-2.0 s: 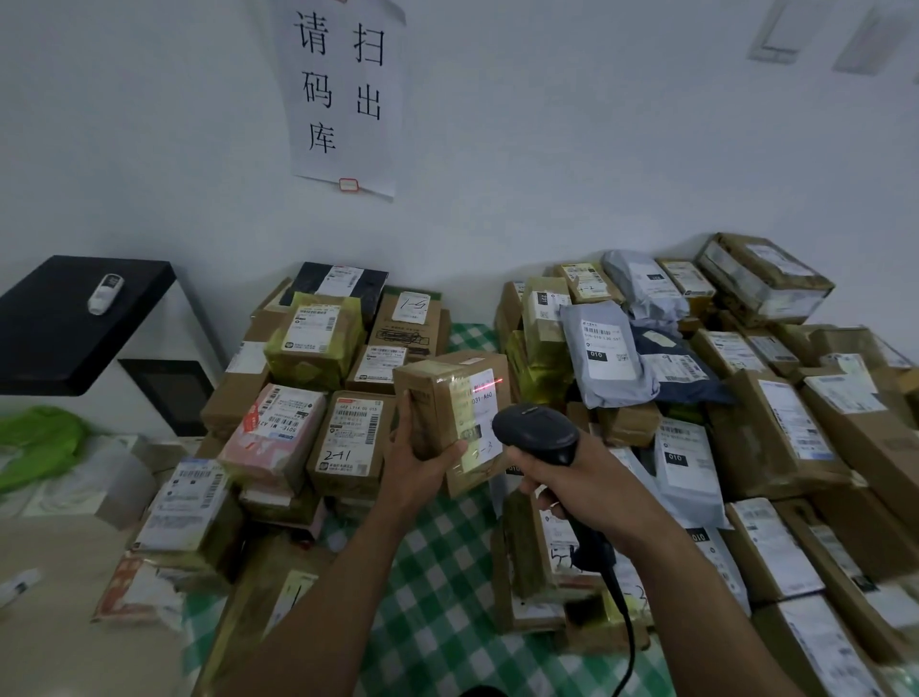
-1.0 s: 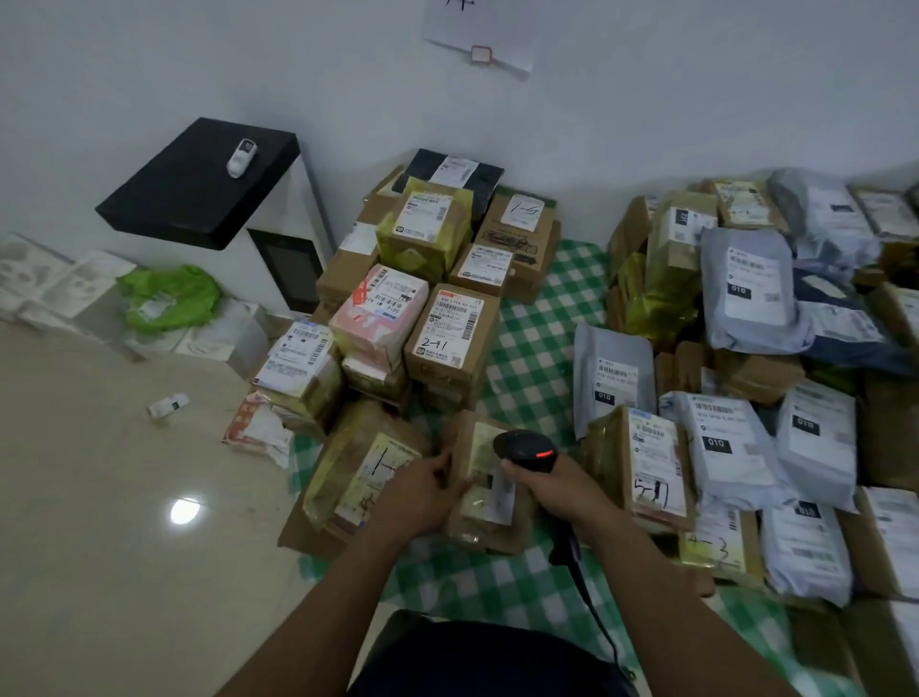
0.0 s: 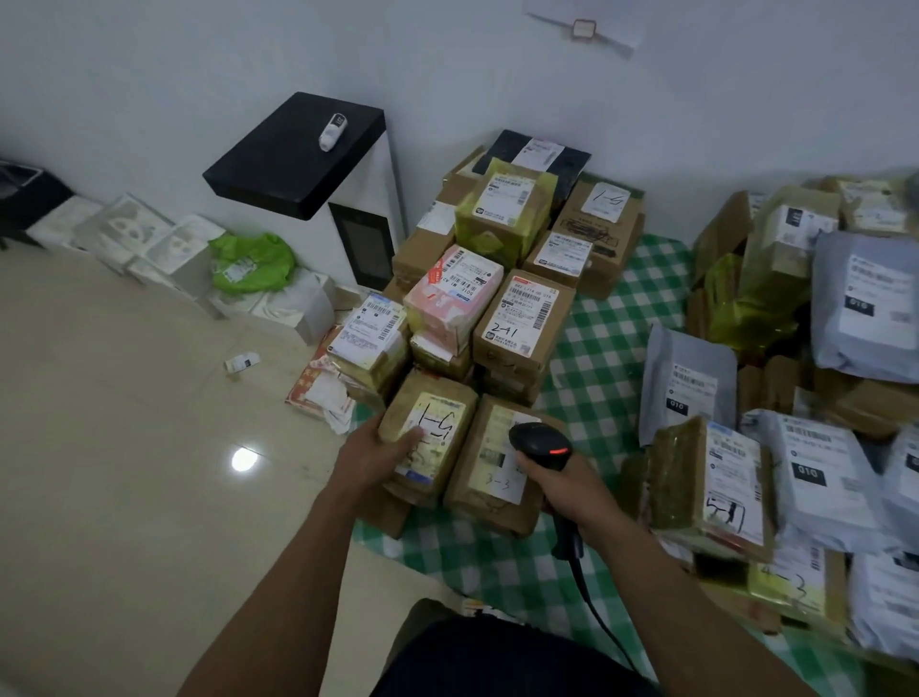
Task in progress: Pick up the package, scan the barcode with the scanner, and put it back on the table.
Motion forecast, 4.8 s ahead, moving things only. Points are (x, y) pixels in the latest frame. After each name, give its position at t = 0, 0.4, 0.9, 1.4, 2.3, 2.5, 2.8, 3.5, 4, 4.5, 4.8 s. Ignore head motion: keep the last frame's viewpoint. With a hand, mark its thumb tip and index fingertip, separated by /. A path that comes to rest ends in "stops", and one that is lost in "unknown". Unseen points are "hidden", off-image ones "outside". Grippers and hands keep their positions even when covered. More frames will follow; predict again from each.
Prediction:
black barcode scanner: (541, 447) (580, 442) (816, 505) (788, 495) (839, 434) (845, 431) (846, 417) (772, 202) (746, 199) (795, 217) (807, 296)
cardboard box with yellow-white label: (498, 466) (513, 466) (508, 429) stops
small cardboard box marked 5-11: (714, 486) (714, 486) (742, 485) (721, 474) (724, 373) (726, 371) (718, 365) (654, 173) (619, 185) (602, 177) (602, 177)
left hand: (427, 426)/(400, 416) (505, 429)/(501, 410) (737, 494)/(693, 439) (696, 496)/(682, 434) (723, 411)/(677, 319) (725, 407)/(686, 316) (718, 399)/(672, 310) (648, 168)/(641, 155) (646, 207)/(626, 179) (684, 242)/(686, 216) (685, 374)/(673, 359)
right hand: (512, 454)/(520, 444) (552, 445)/(559, 435) (769, 496)/(784, 484) (748, 490)/(760, 476) (794, 433)/(790, 424) (799, 427)/(802, 413) (806, 415)/(804, 399) (743, 201)/(744, 195) (722, 199)/(722, 195) (766, 217)/(766, 211) (775, 294)/(772, 293)

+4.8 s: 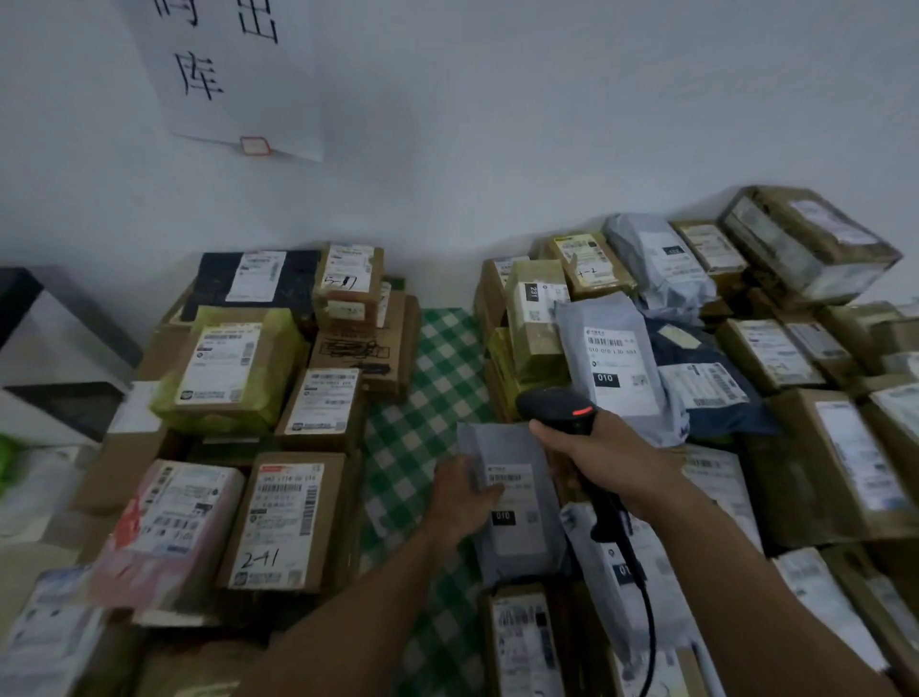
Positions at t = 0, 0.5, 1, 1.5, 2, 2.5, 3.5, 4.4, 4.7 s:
black barcode scanner: (559, 411) (571, 455) (592, 495) (635, 533) (611, 575) (595, 584) (456, 487) (584, 601) (624, 668)
gray poly mailer: (511, 500) (493, 495) (498, 529) (522, 585) (485, 483) (472, 477) (295, 424) (296, 438) (296, 438)
left hand: (498, 481)/(482, 465) (466, 492)/(462, 479) (462, 525)/(449, 491) (496, 604)/(464, 532) (486, 519)/(437, 454) (475, 516)/(431, 456) (268, 423)/(275, 410) (470, 609)/(453, 557) outside/(515, 644)
right hand: (531, 421)/(530, 411) (544, 467)/(545, 463) (545, 528)/(561, 481) (587, 576)/(600, 529) (575, 605)/(575, 565) (558, 618)/(555, 585) (423, 514)/(425, 474) (549, 626)/(549, 598) (591, 696)/(589, 673)

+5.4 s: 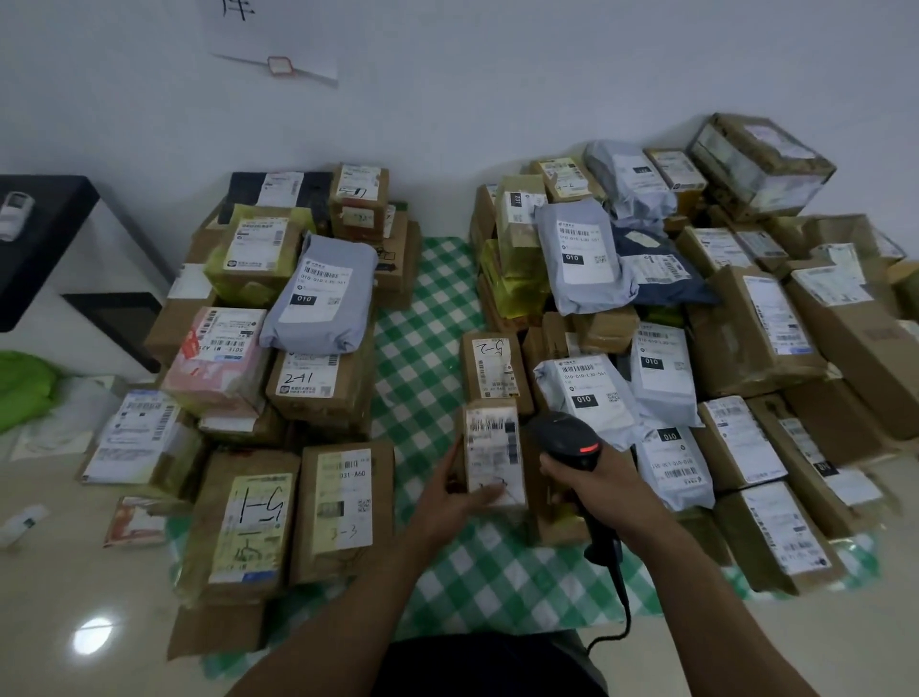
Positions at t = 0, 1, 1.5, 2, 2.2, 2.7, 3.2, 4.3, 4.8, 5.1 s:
black barcode scanner: (566, 441) (561, 379) (557, 379) (454, 401) (409, 415) (376, 428) (465, 403) (554, 363) (522, 374) (521, 383)
cardboard box marked 2-3: (492, 456) (475, 308) (471, 313) (353, 453) (270, 478) (237, 475) (212, 481) stops
cardboard box marked 5-2: (494, 368) (494, 368) (494, 368) (494, 368) (494, 368) (494, 368) (494, 368) (475, 354) (448, 346) (442, 337)
left hand: (501, 493)/(475, 441) (464, 313)/(458, 273) (464, 317)/(457, 281) (337, 463)/(346, 457) (247, 493)/(260, 484) (267, 496)/(195, 464) (404, 437)/(392, 406) (479, 392)/(449, 347) (457, 392)/(406, 336) (456, 385)/(404, 325)
right hand: (542, 459)/(546, 449) (534, 398)/(544, 372) (530, 399)/(539, 368) (430, 421)/(438, 395) (385, 442)/(394, 419) (349, 460)/(360, 438) (440, 424)/(446, 406) (530, 374)/(535, 368) (492, 387)/(501, 368) (497, 398)/(502, 382)

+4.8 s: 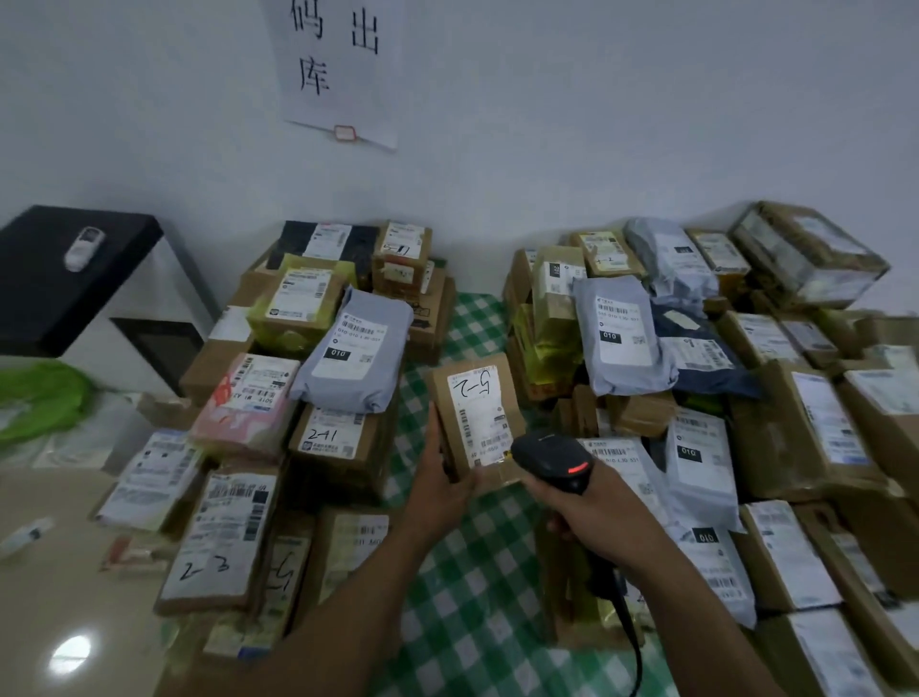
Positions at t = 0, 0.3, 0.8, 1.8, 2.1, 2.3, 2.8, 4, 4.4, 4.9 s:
black barcode scanner: (554, 461) (554, 474) (552, 469) (453, 518) (463, 531) (480, 530) (487, 515) (651, 499) (622, 468) (593, 450)
cardboard box marked 5-2: (478, 420) (473, 408) (471, 407) (356, 568) (385, 550) (377, 544) (337, 573) (328, 548) stops
small light gray poly mailer: (625, 471) (625, 471) (625, 471) (625, 471) (625, 471) (625, 471) (625, 471) (574, 493) (529, 442) (516, 421)
left hand: (482, 466)/(436, 403) (481, 459)/(434, 391) (472, 453)/(437, 384) (348, 602)/(340, 541) (419, 585)/(358, 507) (419, 590)/(370, 516) (411, 583)/(374, 512) (585, 520)/(551, 461) (532, 473)/(503, 414) (518, 449)/(489, 396)
right hand: (522, 473)/(532, 451) (528, 488)/(533, 470) (526, 487)/(530, 459) (422, 540)/(430, 514) (430, 547)/(440, 525) (448, 543)/(462, 519) (457, 529)/(469, 505) (618, 503)/(628, 490) (591, 473)/(593, 464) (565, 459)/(568, 441)

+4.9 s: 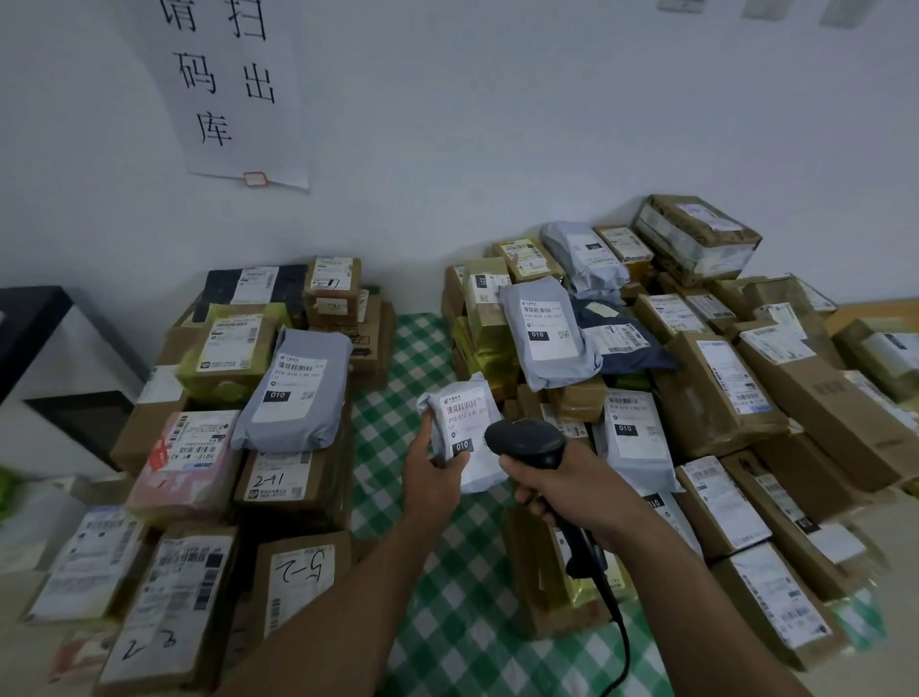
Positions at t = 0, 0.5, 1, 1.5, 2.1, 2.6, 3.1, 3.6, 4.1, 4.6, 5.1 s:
black barcode scanner: (527, 444) (513, 400) (471, 362) (473, 375) (534, 376) (604, 385) (580, 398) (526, 413) (493, 419) (490, 420) (488, 428)
small light gray poly mailer: (465, 431) (446, 411) (408, 420) (389, 422) (378, 411) stops
gray poly mailer: (549, 332) (549, 332) (549, 332) (549, 332) (549, 332) (539, 334) (517, 409) (456, 396) (437, 397) (431, 400) (410, 477)
left hand: (468, 457)/(434, 411) (444, 433)/(414, 391) (402, 429)/(391, 404) (411, 440)/(392, 413) (478, 378)/(475, 373) (529, 357)/(508, 336) (511, 457)/(493, 418) (448, 429)/(439, 408) (428, 430)/(420, 407) (422, 436)/(414, 414) (397, 490)/(389, 479)
right hand: (502, 458)/(505, 440) (489, 412)/(492, 397) (454, 370)/(456, 365) (456, 383)/(458, 379) (514, 385)/(517, 395) (579, 397)/(579, 402) (550, 403)/(559, 385) (502, 429)/(504, 418) (466, 436)/(472, 425) stops

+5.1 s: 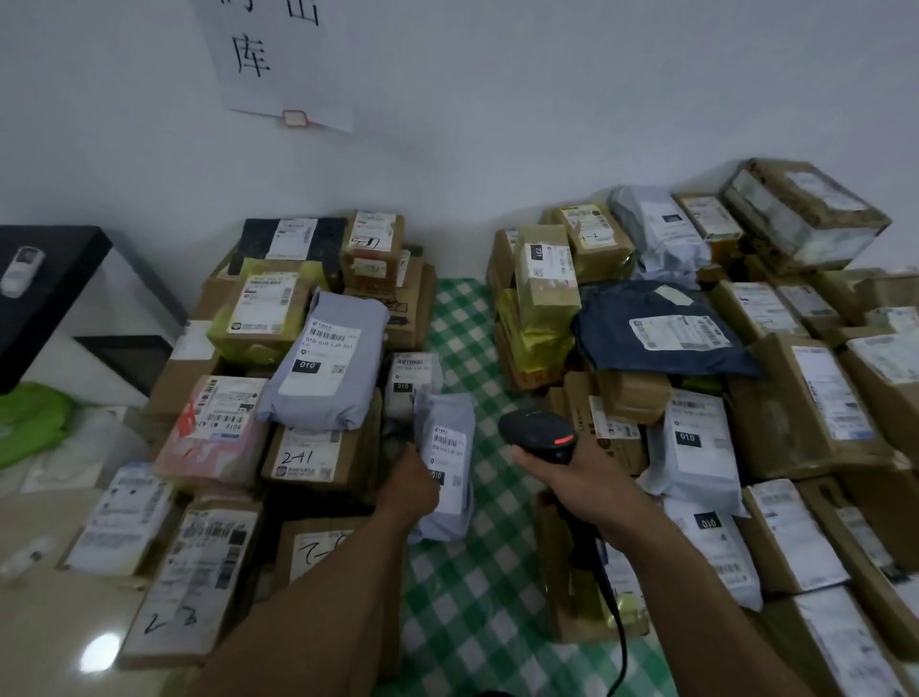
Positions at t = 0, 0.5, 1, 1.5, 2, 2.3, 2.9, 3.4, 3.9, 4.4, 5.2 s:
black barcode scanner: (538, 435) (548, 434) (563, 429) (603, 450) (741, 415) (760, 411) (744, 459) (757, 454) (793, 428) (798, 402) (664, 341)
gray poly mailer: (442, 463) (446, 473) (432, 452) (450, 440) stops
dark blue poly mailer: (661, 329) (661, 329) (661, 329) (661, 329) (667, 327) (685, 322) (675, 402) (651, 414) (649, 376) (638, 350) (524, 290)
left hand: (427, 474)/(420, 461) (481, 500)/(433, 437) (456, 469)/(427, 427) (513, 457)/(500, 425) (615, 340)/(593, 325) (632, 338)/(626, 312) (639, 429)/(605, 403) (619, 390)/(589, 355) (586, 392)/(556, 363) (574, 376)/(558, 352) (464, 318)/(418, 290)
right hand: (509, 441)/(517, 421) (524, 439)/(538, 423) (537, 434)/(542, 422) (576, 458)/(580, 446) (708, 424)/(707, 426) (733, 415)/(729, 409) (717, 455)/(715, 446) (731, 449)/(739, 436) (759, 433)/(772, 410) (762, 406)/(759, 389) (631, 347)/(636, 325)

